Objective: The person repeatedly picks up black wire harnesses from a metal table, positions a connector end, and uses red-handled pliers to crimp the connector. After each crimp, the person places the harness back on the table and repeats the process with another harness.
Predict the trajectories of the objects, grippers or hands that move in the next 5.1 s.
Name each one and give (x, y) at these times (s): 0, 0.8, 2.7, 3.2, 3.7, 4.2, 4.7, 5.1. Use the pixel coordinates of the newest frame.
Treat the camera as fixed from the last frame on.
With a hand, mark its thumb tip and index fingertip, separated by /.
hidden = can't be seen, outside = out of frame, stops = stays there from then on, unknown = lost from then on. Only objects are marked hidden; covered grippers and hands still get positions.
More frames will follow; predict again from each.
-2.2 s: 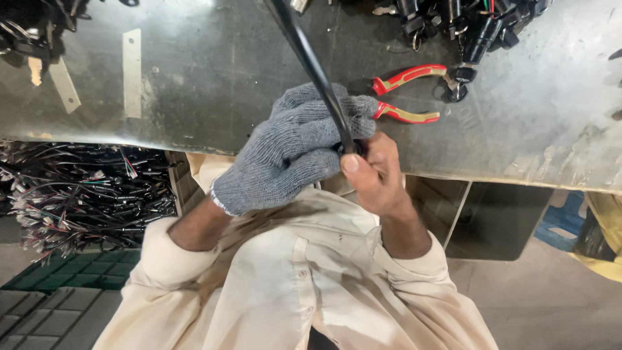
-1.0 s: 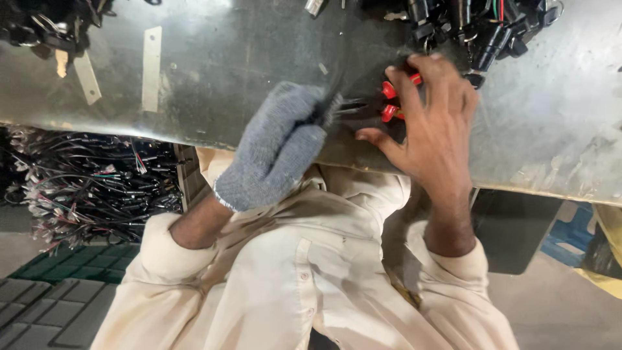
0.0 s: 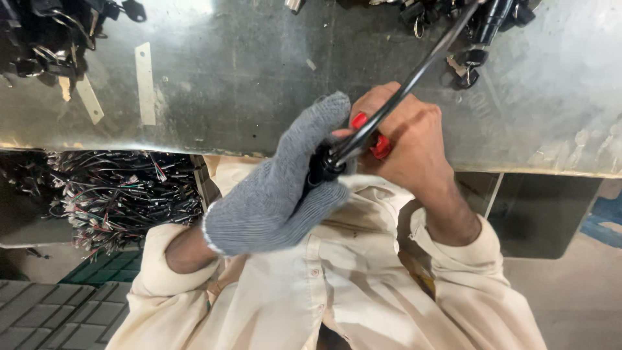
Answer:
red-handled needle-nose pliers: (371, 136) (367, 154) (382, 90) stops
black wire harness with key switch: (397, 99) (386, 90) hidden hidden hidden hidden hidden hidden
black wire harness with key switch: hidden hidden hidden (354, 167) (301, 110) (476, 254) (347, 55) (269, 131)
left hand: (340, 191)/(331, 103) (319, 152)/(327, 111) (391, 127)/(392, 53) (355, 110)/(366, 88) (320, 131)/(318, 93) (437, 260)/(437, 240) (336, 124)/(354, 101) (337, 154)/(320, 112)
right hand: (338, 134)/(359, 123) (341, 152)/(364, 138) unknown

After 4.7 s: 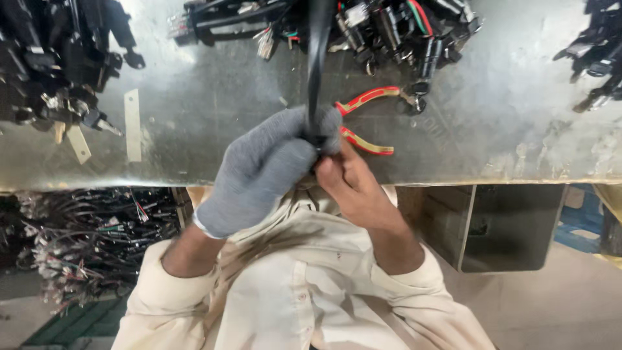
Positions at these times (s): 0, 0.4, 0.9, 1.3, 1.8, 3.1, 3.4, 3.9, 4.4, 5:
red-handled needle-nose pliers: (346, 119) (346, 119) (346, 119) (346, 119) (346, 119) (343, 125) (402, 137) (351, 167) (345, 169) (347, 176)
black wire harness with key switch: (314, 92) (248, 160) (230, 168) (248, 139) (249, 138) (301, 100) (361, 121) (360, 127) (354, 125) (349, 122)
left hand: (307, 150)/(321, 130) (312, 177)/(293, 141) (332, 175)/(299, 129) (310, 181)/(298, 144) (329, 192)/(338, 146) (296, 161)/(300, 140) (337, 193)/(327, 155) (338, 212)/(315, 133) (336, 198)/(314, 143) (302, 190)/(303, 159)
right hand: (328, 155)/(321, 123) (339, 166)/(335, 134) (338, 167)/(340, 140) (336, 170)/(326, 145) (328, 185)/(313, 177) (326, 149)/(358, 104) (415, 175)/(386, 126) (318, 159)/(348, 148) (335, 174)/(337, 153) (334, 175)/(347, 161)

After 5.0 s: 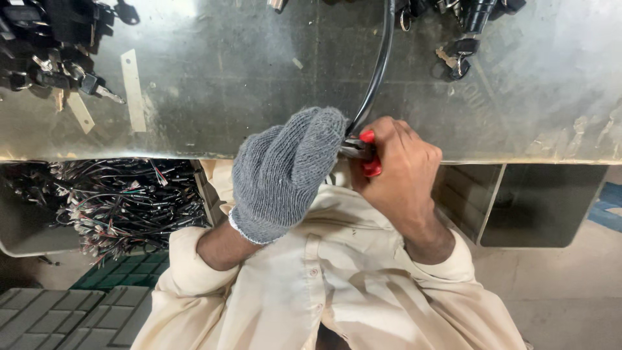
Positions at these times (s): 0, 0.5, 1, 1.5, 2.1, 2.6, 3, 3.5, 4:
red-handled needle-nose pliers: (368, 153) (349, 134) (363, 94) (373, 87) stops
black wire harness with key switch: (373, 87) (415, 129) (102, 136) hidden hidden hidden hidden hidden hidden
black wire harness with key switch: hidden hidden hidden hidden (387, 155) (306, 118) (453, 248) (326, 62) (250, 128)
left hand: (318, 164)/(320, 131) (348, 228)/(356, 141) (159, 131)/(109, 88) (315, 114)/(301, 59) (383, 169)/(398, 133) (305, 158)/(316, 131) (413, 265)/(414, 261) (289, 137)/(310, 95) (331, 153)/(314, 109)
right hand: (353, 148)/(369, 133) (313, 148)/(358, 135) (338, 129)/(372, 74) outside (405, 210)/(385, 179) (341, 160)/(354, 153) outside/(591, 249) (468, 63)/(557, 2) (363, 145)/(358, 106)

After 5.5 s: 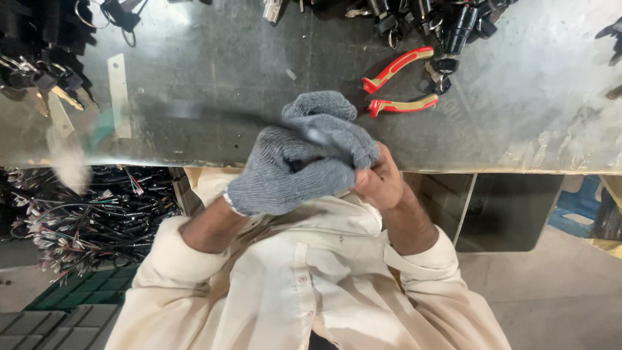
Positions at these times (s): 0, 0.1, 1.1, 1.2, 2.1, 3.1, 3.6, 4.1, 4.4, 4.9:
red-handled needle-nose pliers: (372, 96) (372, 96) (364, 141) (360, 139) (366, 156) (353, 163) (355, 88) stops
black wire harness with key switch: (262, 122) (296, 93) (384, 105) (382, 105) (389, 107) (395, 116) hidden hidden hidden hidden
black wire harness with key switch: hidden hidden hidden hidden hidden hidden hidden hidden (534, 134) (266, 163)
left hand: (348, 186)/(353, 173) (351, 172)/(354, 160) (319, 181)/(334, 125) (327, 195)/(330, 127) (348, 194)/(327, 119) (327, 205)/(324, 124) (97, 58)/(44, 19) (343, 135)/(335, 68) (382, 160)/(394, 131) (304, 148)/(300, 120)
right hand: (346, 174)/(339, 142) (351, 170)/(340, 135) (338, 144)/(350, 120) (343, 137)/(350, 119) (340, 148)/(357, 138) (310, 145)/(329, 127) unknown

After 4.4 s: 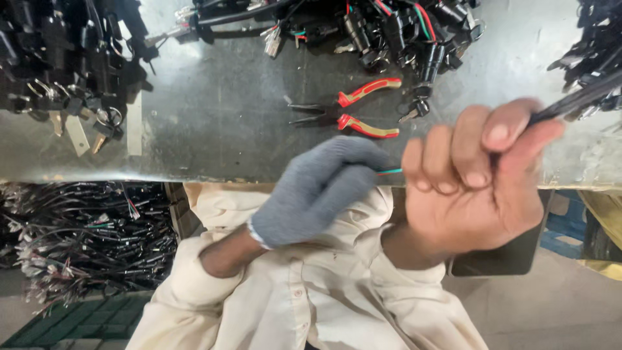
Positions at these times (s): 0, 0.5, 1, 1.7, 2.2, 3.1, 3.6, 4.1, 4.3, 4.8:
black wire harness with key switch: (496, 146) (264, 178) (327, 222) (315, 110) (238, 154) (252, 138) (257, 137) (279, 132) (270, 131) (282, 125)
left hand: (369, 171)/(379, 146) (299, 165)/(296, 141) (388, 227)/(398, 214) (297, 161)/(318, 153) (311, 175)/(289, 136) (324, 178)/(321, 151) (318, 173)/(294, 129) (334, 194)/(338, 151) (330, 202)/(336, 163) (324, 184)/(329, 173)
right hand: (529, 152)/(473, 172) (308, 203)/(315, 198) (414, 251)/(375, 213) (363, 146)/(360, 122) (343, 164)/(336, 132) (332, 172)/(327, 147) (329, 168)/(327, 144) (337, 187)/(324, 170) (327, 189)/(305, 168) (332, 194)/(325, 165)

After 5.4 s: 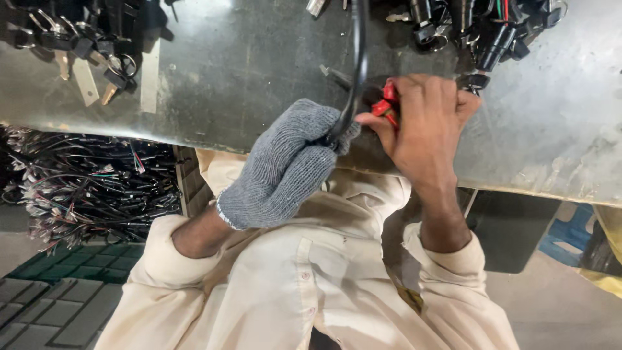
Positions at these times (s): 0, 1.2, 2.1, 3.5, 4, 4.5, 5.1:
red-handled needle-nose pliers: (386, 101) (374, 154) (372, 162) (398, 97) stops
black wire harness with key switch: (358, 83) (399, 116) (397, 116) hidden hidden hidden hidden
black wire harness with key switch: hidden hidden hidden hidden (397, 101) (399, 215) (414, 184)
left hand: (320, 156)/(331, 125) (359, 190)/(346, 113) (314, 160)/(335, 112) (336, 163)/(341, 113) (379, 173)/(384, 147) (352, 133)/(366, 96) (410, 189)/(416, 160)
right hand: (363, 116)/(404, 80) (352, 158)/(363, 135) (351, 164)/(364, 145) unknown

